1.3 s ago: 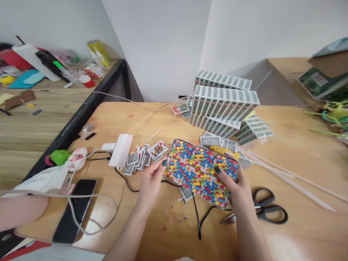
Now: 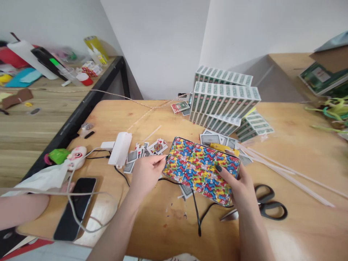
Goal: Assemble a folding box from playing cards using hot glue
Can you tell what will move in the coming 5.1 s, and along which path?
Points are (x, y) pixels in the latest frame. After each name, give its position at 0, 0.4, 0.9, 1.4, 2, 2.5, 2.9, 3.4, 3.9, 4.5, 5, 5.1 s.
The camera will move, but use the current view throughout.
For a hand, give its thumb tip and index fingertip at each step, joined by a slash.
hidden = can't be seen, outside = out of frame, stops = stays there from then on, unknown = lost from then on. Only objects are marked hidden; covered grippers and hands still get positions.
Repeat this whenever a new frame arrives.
colorful patterned playing-card box: (202, 170) (204, 176) (192, 181) (192, 185) (193, 186) (194, 188) (194, 188) (196, 190) (197, 190) (198, 189) (195, 192) (196, 192)
left hand: (164, 160)/(169, 158) (166, 156)/(168, 158) (175, 145)/(179, 149) (183, 144)/(186, 145) (176, 147)/(180, 144) (176, 147)/(182, 152) (179, 148)/(183, 152) (173, 149)/(176, 154) (172, 149)/(177, 153) (170, 153)/(175, 155) (171, 157)/(173, 153) (174, 163)/(171, 152)
right hand: (219, 168)/(224, 156) (218, 172)/(226, 170) (207, 198)/(217, 210) (191, 143)/(184, 145) (189, 145)/(183, 146) (189, 144)/(185, 150) (188, 146)/(189, 150) (188, 147)/(187, 152) (187, 147)/(186, 153) (189, 147)/(186, 152) (189, 153)/(183, 151) (190, 153)/(183, 151)

